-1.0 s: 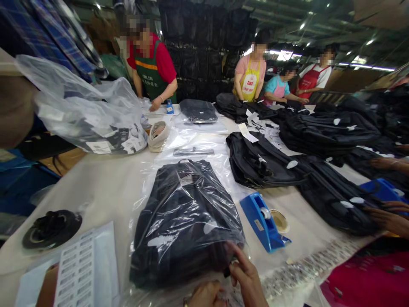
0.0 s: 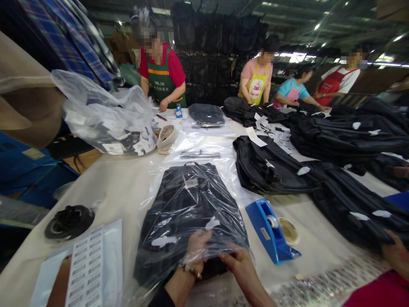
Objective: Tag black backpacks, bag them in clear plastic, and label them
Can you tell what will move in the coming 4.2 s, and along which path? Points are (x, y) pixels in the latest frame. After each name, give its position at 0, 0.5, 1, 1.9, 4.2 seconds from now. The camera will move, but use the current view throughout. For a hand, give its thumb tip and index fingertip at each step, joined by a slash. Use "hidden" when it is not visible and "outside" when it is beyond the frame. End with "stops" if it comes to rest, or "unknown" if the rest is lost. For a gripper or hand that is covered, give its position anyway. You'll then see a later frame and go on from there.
black backpack: (192, 222) (191, 223) (190, 220) (193, 220) (195, 233)
clear plastic bag: (192, 227) (191, 228) (190, 226) (194, 226) (193, 245)
right hand: (219, 255)/(216, 253) (223, 250)/(219, 239) (216, 223)/(216, 229) (217, 228)/(219, 225) (242, 276)/(235, 267)

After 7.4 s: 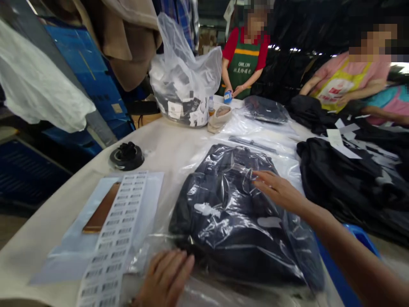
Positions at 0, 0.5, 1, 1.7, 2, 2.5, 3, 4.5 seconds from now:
black backpack: (240, 213) (239, 220) (245, 229) (242, 220) (243, 219) (239, 214) (237, 215) (239, 221)
clear plastic bag: (238, 222) (242, 252) (253, 265) (247, 239) (248, 240) (242, 232) (240, 232) (244, 236)
right hand: (256, 186)/(252, 176) outside outside outside/(283, 303) outside/(281, 304) outside outside outside

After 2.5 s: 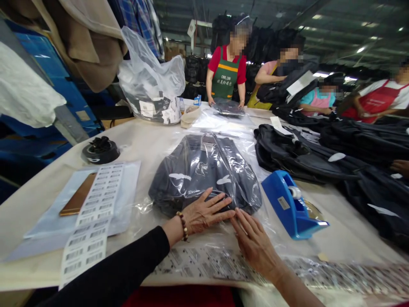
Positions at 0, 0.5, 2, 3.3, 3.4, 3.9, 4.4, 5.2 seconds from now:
piece of clear tape: hidden hidden hidden hidden hidden (318, 237) (254, 226) (252, 203)
left hand: (218, 217)/(233, 212) (217, 215)/(233, 213) (223, 215)/(234, 212) (236, 216)/(239, 215) unknown
right hand: (242, 236)/(231, 220) (238, 248)/(226, 238) (260, 230)/(256, 231) (316, 207)/(314, 217) (319, 207)/(315, 215) (330, 242)/(322, 246) (258, 232)/(256, 238) (252, 205)/(259, 203)

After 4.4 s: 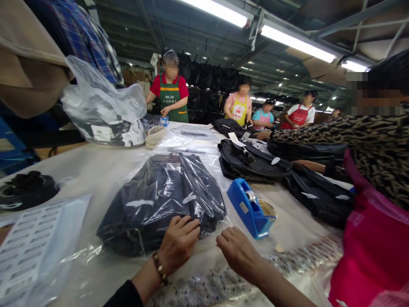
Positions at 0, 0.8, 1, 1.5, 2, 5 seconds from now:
piece of clear tape: (219, 238) (215, 215) hidden hidden hidden hidden
left hand: (198, 232)/(202, 231) (198, 231)/(199, 234) (199, 234)/(198, 235) (115, 278)/(127, 256) (105, 272)/(105, 276) (121, 245)/(115, 250)
right hand: (222, 242)/(221, 249) (216, 216)/(222, 213) (205, 235)/(200, 222) (197, 241)/(194, 223) (162, 265)/(147, 259) unknown

